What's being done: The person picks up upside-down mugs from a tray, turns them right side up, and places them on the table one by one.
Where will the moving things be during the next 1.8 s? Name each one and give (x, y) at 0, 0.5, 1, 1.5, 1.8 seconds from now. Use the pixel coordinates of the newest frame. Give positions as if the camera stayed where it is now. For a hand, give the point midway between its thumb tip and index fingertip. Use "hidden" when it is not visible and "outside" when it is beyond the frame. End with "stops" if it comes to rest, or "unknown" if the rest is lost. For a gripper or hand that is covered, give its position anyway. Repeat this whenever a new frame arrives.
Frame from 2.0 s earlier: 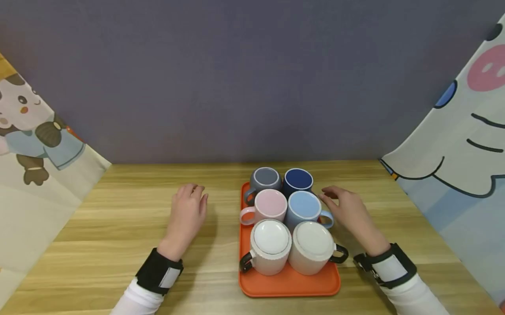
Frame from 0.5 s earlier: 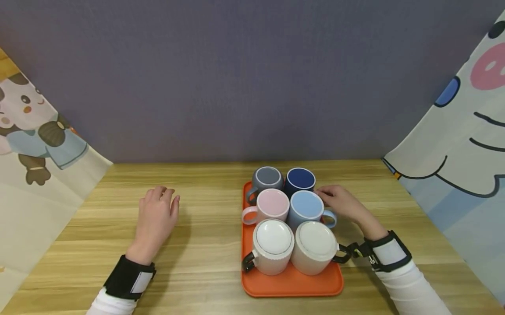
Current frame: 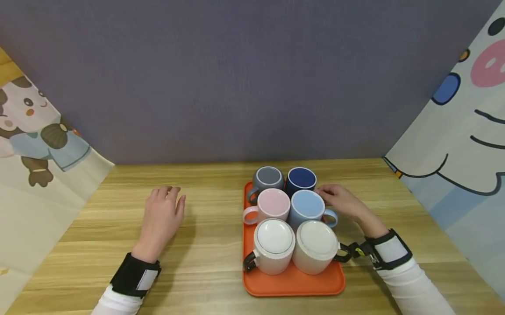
dark blue mug: (301, 180) (301, 180) (301, 178) (311, 169) (316, 163)
left hand: (181, 195) (186, 192) (193, 186) (204, 177) (215, 172)
right hand: (318, 194) (319, 196) (320, 189) (331, 178) (337, 173)

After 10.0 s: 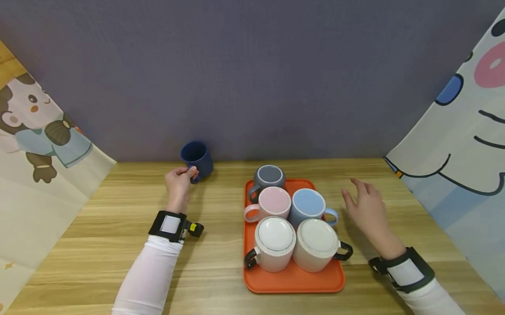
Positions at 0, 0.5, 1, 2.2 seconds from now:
left hand: (195, 167) (192, 170) (191, 171) (180, 163)

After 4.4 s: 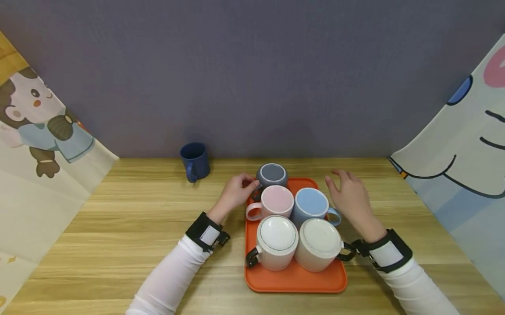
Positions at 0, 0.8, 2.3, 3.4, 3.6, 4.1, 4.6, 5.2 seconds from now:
gray mug with white interior: (272, 176) (272, 176) (268, 162) (269, 135) (272, 133) (274, 123) (279, 119) (292, 121)
left hand: (259, 184) (263, 189) (256, 168) (256, 146) (259, 145) (260, 139) (266, 136) (278, 138)
right hand: (335, 175) (330, 174) (329, 169) (321, 159) (318, 156) (318, 151) (307, 151) (291, 157)

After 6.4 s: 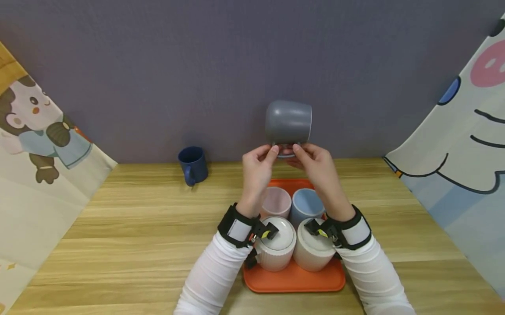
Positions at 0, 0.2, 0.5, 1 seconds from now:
gray mug with white interior: (289, 123) (287, 123) (283, 124) (278, 121)

